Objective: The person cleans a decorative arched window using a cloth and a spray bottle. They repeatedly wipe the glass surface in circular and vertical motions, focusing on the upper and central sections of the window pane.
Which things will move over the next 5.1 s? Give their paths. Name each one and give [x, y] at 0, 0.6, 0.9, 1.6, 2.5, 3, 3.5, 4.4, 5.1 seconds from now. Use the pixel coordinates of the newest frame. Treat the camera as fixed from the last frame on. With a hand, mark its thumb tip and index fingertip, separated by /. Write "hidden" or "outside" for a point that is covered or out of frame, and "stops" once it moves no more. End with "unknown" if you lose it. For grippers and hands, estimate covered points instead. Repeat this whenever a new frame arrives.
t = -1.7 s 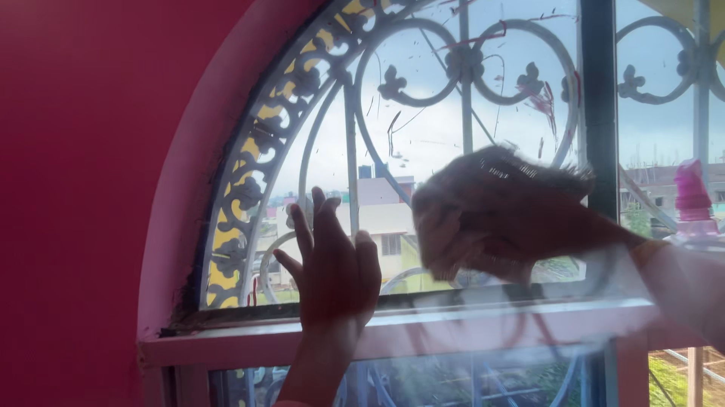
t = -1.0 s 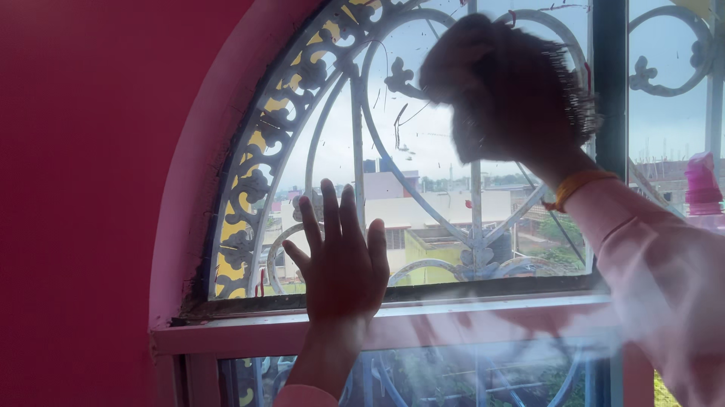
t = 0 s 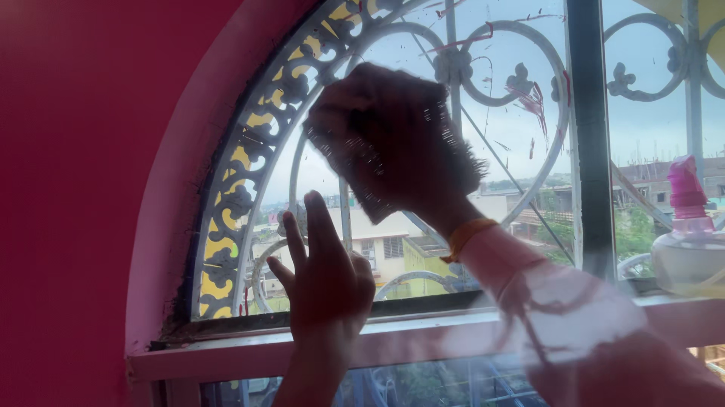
brown burlap cloth: [390, 138] [479, 106] [475, 116] [472, 128] [472, 143] [456, 194] [460, 104] [373, 230] [511, 164]
left hand: [346, 253]/[308, 193] [370, 265]/[338, 195] [379, 266]/[338, 197] [376, 262]/[337, 196] [374, 261]/[336, 194] [377, 261]/[337, 193] [389, 262]/[321, 187] [360, 230]/[311, 188] [353, 231]/[310, 192]
right hand: [344, 148]/[348, 127] [430, 112]/[457, 55] [433, 124]/[456, 69] [431, 134]/[455, 81] [432, 155]/[452, 99] [423, 221]/[416, 168] [424, 112]/[434, 48] [335, 252]/[309, 207] [425, 133]/[439, 82]

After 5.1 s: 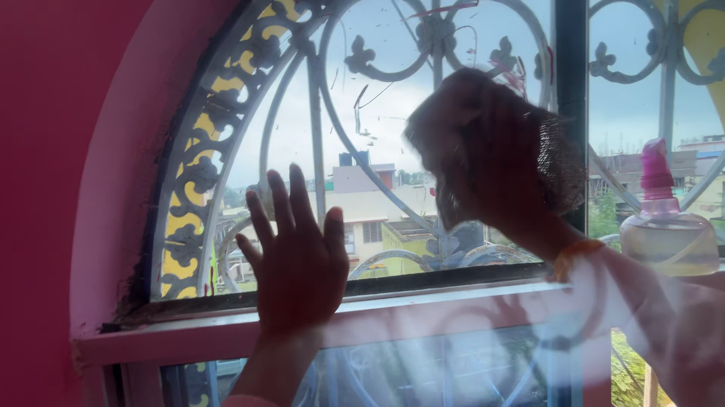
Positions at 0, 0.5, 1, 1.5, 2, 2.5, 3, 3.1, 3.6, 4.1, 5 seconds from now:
brown burlap cloth: [493, 149] [404, 224] [401, 222] [416, 142] [407, 190] [500, 67] [474, 74] [473, 77] [472, 84] [463, 92] [460, 99]
left hand: [335, 212]/[291, 171] [339, 219]/[306, 173] [340, 217]/[298, 171] [344, 228]/[308, 176] [343, 233]/[299, 178] [373, 252]/[304, 181] stops
right hand: [410, 114]/[426, 62] [394, 260]/[362, 226] [377, 264]/[347, 210] [379, 155]/[383, 110] [377, 193]/[372, 150] [452, 55]/[486, 15] [426, 66]/[457, 23] [424, 71]/[456, 24] [420, 78]/[448, 31] [412, 90]/[443, 38] [418, 100]/[446, 43]

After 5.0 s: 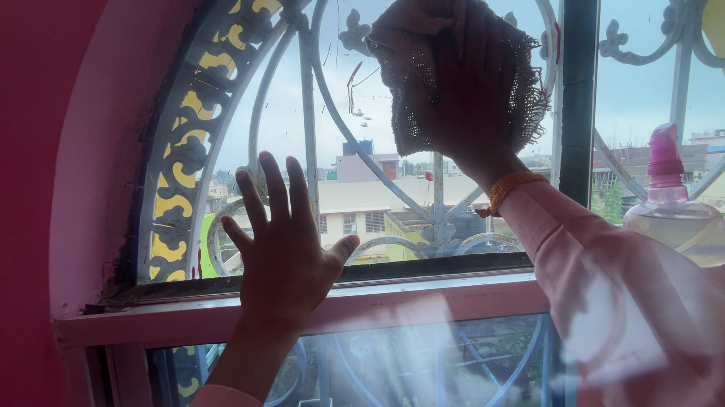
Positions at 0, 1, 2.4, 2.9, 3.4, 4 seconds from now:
brown burlap cloth: [458, 77] [422, 168] [373, 94] [366, 112] [360, 147] [353, 194]
left hand: [359, 241]/[289, 159] [355, 239]/[284, 156] [350, 229]/[294, 154] [350, 230]/[295, 157] [347, 232]/[285, 158] [241, 237]/[228, 188]
right hand: [412, 79]/[443, 16] [393, 189]/[361, 131] [336, 110]/[349, 46] [332, 131]/[343, 69] [323, 166]/[332, 100] [323, 221]/[306, 166]

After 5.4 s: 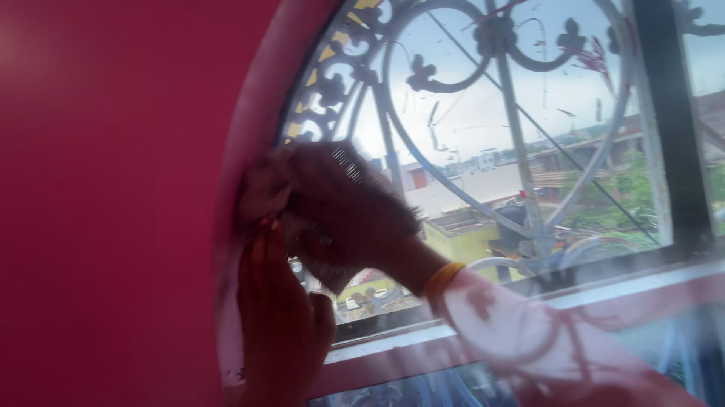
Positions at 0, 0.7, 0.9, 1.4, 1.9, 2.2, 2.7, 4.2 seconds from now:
brown burlap cloth: [319, 208] [467, 105] [389, 172] [509, 192] [502, 186] [517, 178] [565, 69] [497, 65]
left hand: [312, 293]/[273, 226] [350, 285]/[316, 227] [370, 263]/[330, 213] [373, 277]/[328, 215] [362, 270]/[327, 211] [388, 253]/[332, 212] [396, 258]/[350, 201] [375, 261]/[339, 214]
right hand: [297, 236]/[277, 188] [408, 129]/[405, 70] [340, 175]/[325, 139] [433, 245]/[430, 214] [442, 199]/[445, 187] [441, 185]/[450, 143] [514, 82]/[506, 23] [455, 90]/[455, 47]

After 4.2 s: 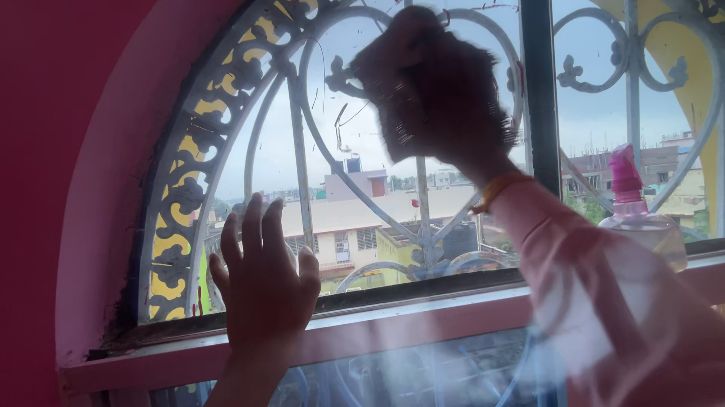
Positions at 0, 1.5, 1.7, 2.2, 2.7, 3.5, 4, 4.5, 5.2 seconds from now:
brown burlap cloth: [433, 88] [496, 124] [493, 128] [465, 158] [425, 97] [410, 110] [407, 118] [404, 133] [438, 107]
left hand: [304, 256]/[273, 206] [336, 266]/[309, 196] [336, 266]/[309, 196] [334, 266]/[307, 198] [338, 268]/[310, 194] [335, 260]/[307, 194] [325, 261]/[306, 195] [321, 262]/[305, 194] [322, 262]/[308, 200]
right hand: [396, 104]/[400, 66] [455, 122]/[473, 79] [449, 127]/[467, 83] [419, 171]/[425, 116] [381, 83]/[404, 42] [369, 101]/[399, 50] [369, 116]/[390, 62] [368, 135]/[391, 79] [393, 109]/[392, 80]

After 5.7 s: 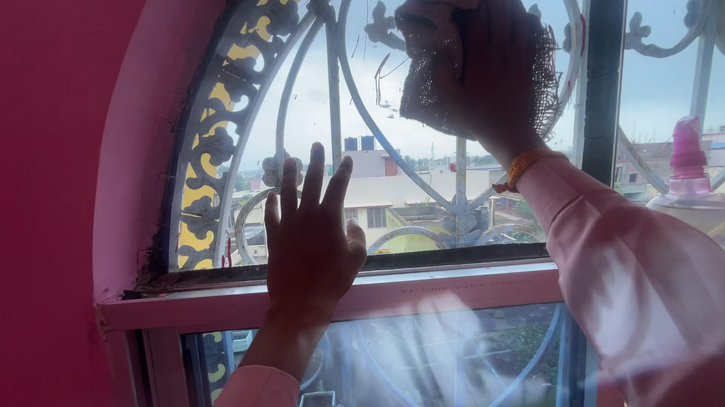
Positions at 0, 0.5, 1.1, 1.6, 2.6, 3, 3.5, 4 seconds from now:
brown burlap cloth: [476, 68] [472, 87] [468, 108] [461, 73] [413, 88] [405, 99] [398, 108] [383, 132]
left hand: [346, 227]/[341, 159] [343, 230]/[338, 160] [340, 230]/[336, 159] [342, 227]/[338, 161] [343, 225]/[335, 153] [341, 223]/[325, 153] [340, 220]/[324, 150] [346, 213]/[305, 141]
right hand: [442, 60]/[465, 7] [435, 78]/[462, 21] [433, 104]/[449, 48] [413, 88]/[412, 69] [383, 71]/[390, 47] [372, 85]/[393, 39] [365, 103]/[382, 54] [346, 151]/[342, 97]

